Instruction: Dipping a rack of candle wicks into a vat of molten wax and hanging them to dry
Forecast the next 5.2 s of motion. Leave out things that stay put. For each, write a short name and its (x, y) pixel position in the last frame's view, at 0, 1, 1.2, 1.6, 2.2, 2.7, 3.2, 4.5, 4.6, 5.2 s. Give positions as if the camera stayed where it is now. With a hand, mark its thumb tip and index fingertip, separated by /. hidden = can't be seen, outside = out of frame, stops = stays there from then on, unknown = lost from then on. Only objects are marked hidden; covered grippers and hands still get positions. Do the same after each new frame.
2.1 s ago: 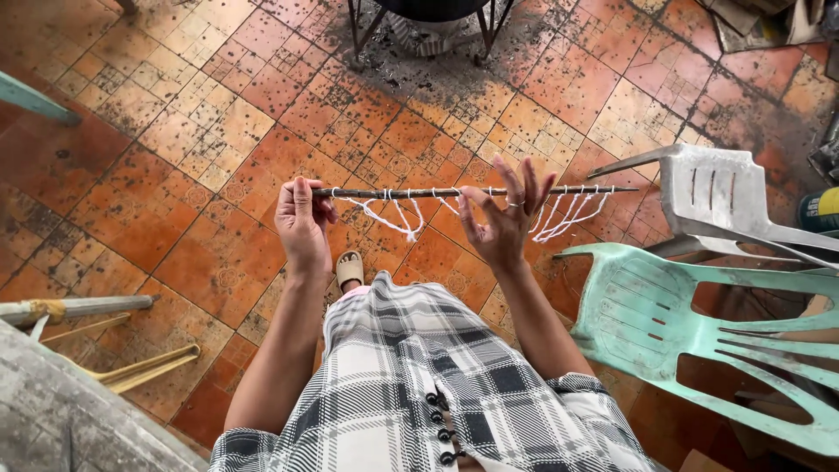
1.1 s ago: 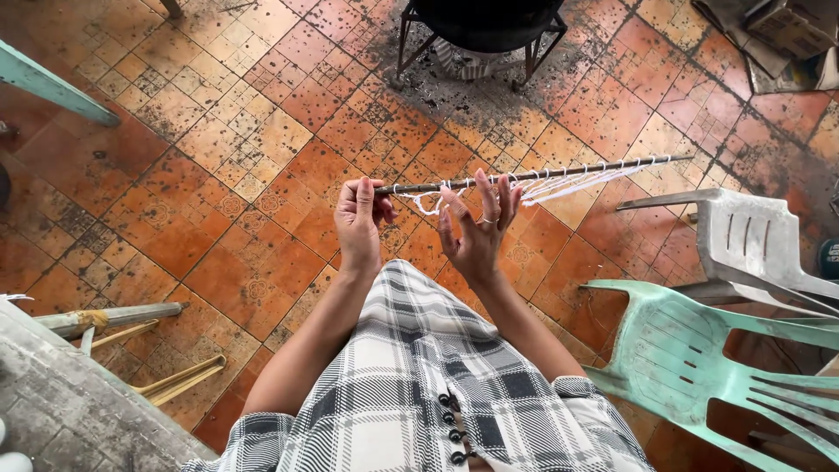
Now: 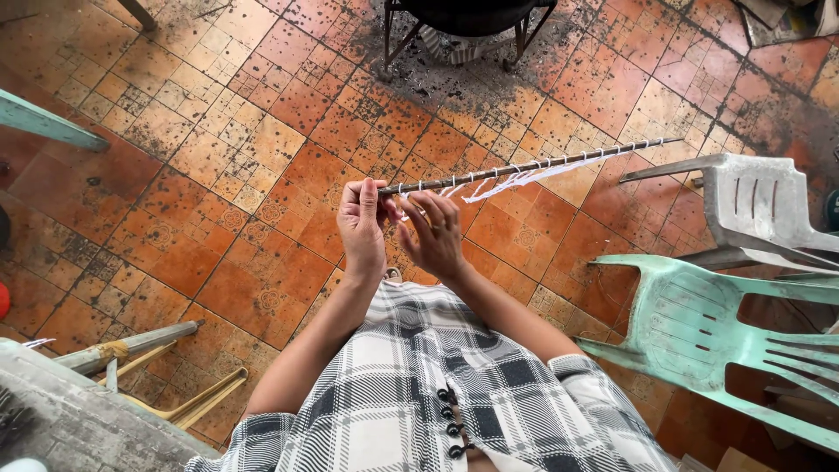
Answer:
wooden rod with white wicks: (516, 168) (551, 178) (536, 183) (533, 183) (505, 183) (492, 188) (503, 195) (546, 85) (553, 73) (587, 47)
left hand: (368, 182)/(383, 185) (375, 182)/(390, 185) (372, 184)/(388, 188) (359, 189)/(376, 193) (336, 191)/(354, 195) (319, 203)/(337, 206) (319, 205)/(339, 209) (352, 97)/(372, 102) (361, 88)/(381, 94) (417, 68)/(432, 73)
right hand: (400, 226)/(401, 205) (458, 211)/(467, 178) (446, 225)/(451, 192) (461, 228)/(495, 191) (461, 223)/(489, 186) (491, 211)/(500, 187) (424, 215)/(434, 211) (541, 225)/(539, 218) (613, 189)/(619, 179) (565, 166)/(573, 165)

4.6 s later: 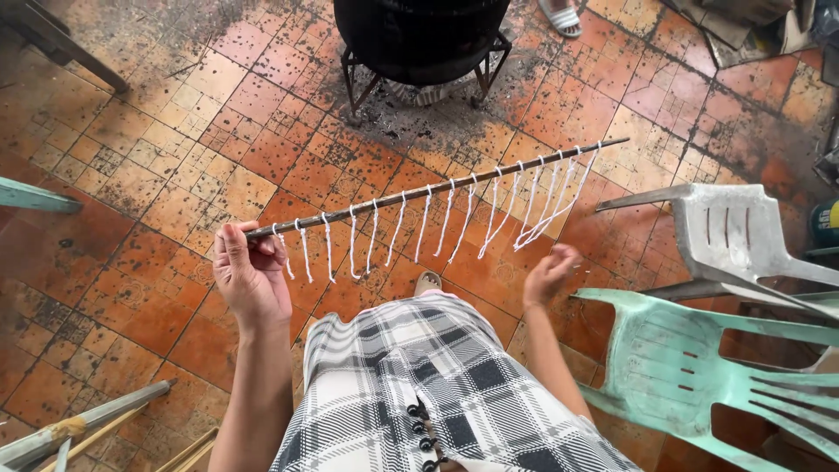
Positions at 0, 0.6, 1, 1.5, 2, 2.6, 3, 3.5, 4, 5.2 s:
wooden rod with white wicks: (437, 187) (474, 155) (493, 148) (481, 109) (399, 36) outside outside outside outside outside
left hand: (225, 229)/(253, 227) (288, 200)/(310, 198) (321, 190)/(341, 189) (316, 124)/(335, 128) (229, 34)/(252, 45) outside outside outside outside outside
right hand: (552, 258)/(556, 249) (506, 233)/(516, 230) (544, 246)/(541, 250) (555, 120)/(567, 87) (563, 33)/(572, 26) outside outside outside outside outside

